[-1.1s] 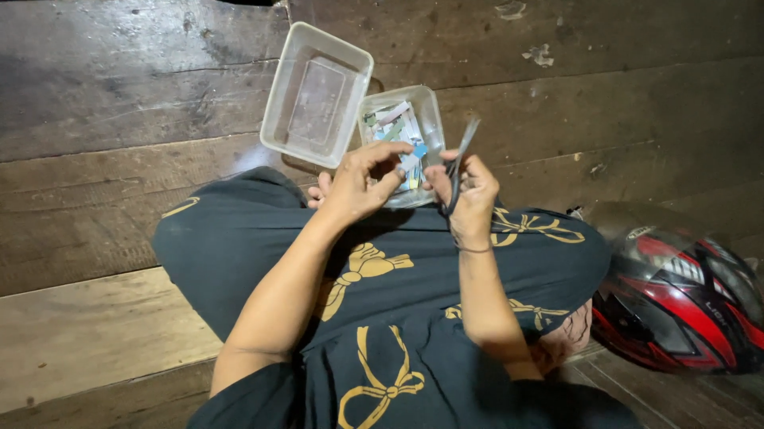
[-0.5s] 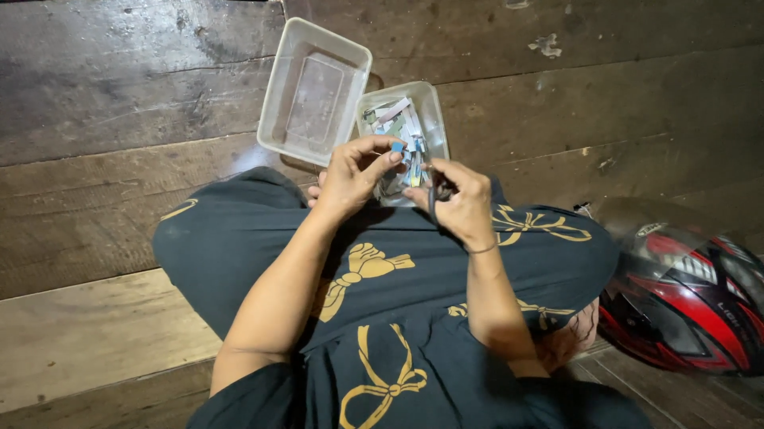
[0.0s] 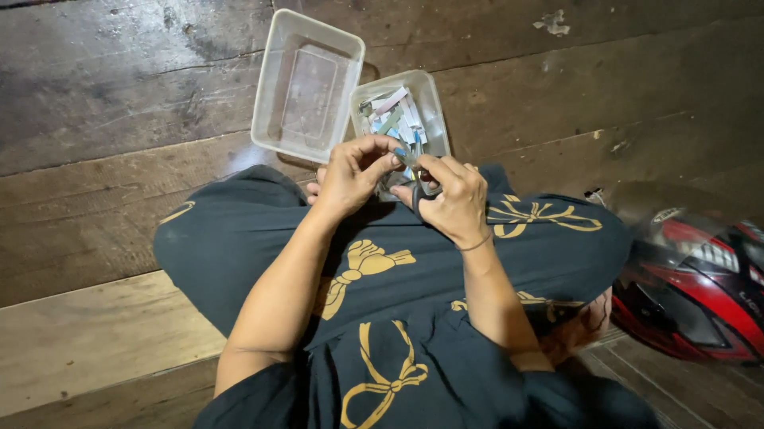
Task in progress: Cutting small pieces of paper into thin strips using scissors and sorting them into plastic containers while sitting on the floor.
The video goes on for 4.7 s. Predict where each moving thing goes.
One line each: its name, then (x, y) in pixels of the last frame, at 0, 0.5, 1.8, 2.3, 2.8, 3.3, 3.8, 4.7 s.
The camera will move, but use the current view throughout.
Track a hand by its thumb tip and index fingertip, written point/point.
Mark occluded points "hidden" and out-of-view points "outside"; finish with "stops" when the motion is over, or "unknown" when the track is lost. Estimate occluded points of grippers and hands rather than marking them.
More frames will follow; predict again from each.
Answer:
small blue paper piece: (400, 153) (401, 155) (401, 154) (399, 154) (407, 151) (409, 150) (387, 153) (388, 167)
left hand: (407, 158)/(409, 150) (413, 161)/(414, 153) (415, 158)/(415, 151) (414, 159)/(412, 152) (406, 156)/(408, 147) (405, 154)/(410, 143) (392, 159)/(388, 125) (391, 172)/(389, 145)
right hand: (394, 186)/(416, 163) (395, 186)/(418, 163) (392, 185)/(414, 165) (389, 186)/(414, 165) (399, 184)/(410, 164) (406, 179)/(419, 160) (395, 195)/(415, 172) (394, 197)/(412, 178)

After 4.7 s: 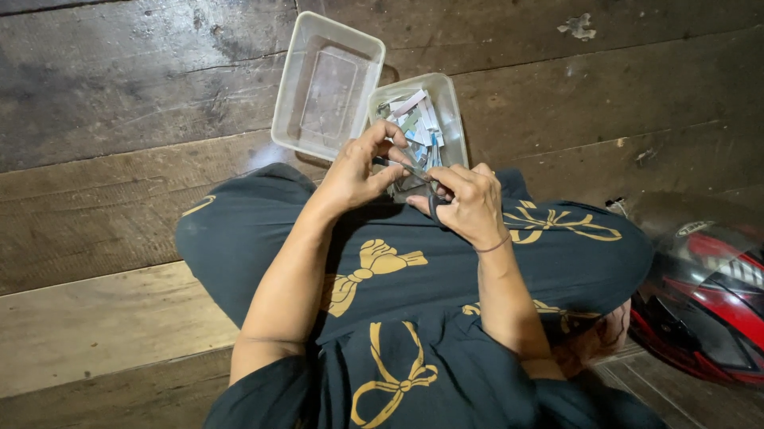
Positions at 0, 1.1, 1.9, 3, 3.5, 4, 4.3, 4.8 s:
black-handled scissors: (429, 182) (440, 179) (426, 176) (427, 176) (427, 175) (427, 174) (443, 173) (432, 180)
small blue paper piece: (405, 168) (388, 140) (407, 160) (412, 160) (411, 162) (414, 161) (414, 160) (414, 170)
left hand: (408, 173)/(407, 146) (401, 145)/(391, 135) (409, 164)/(399, 141) (414, 164)/(397, 143) (416, 166)/(398, 143) (417, 167)/(397, 144) (416, 168)/(399, 140) (411, 175)/(414, 138)

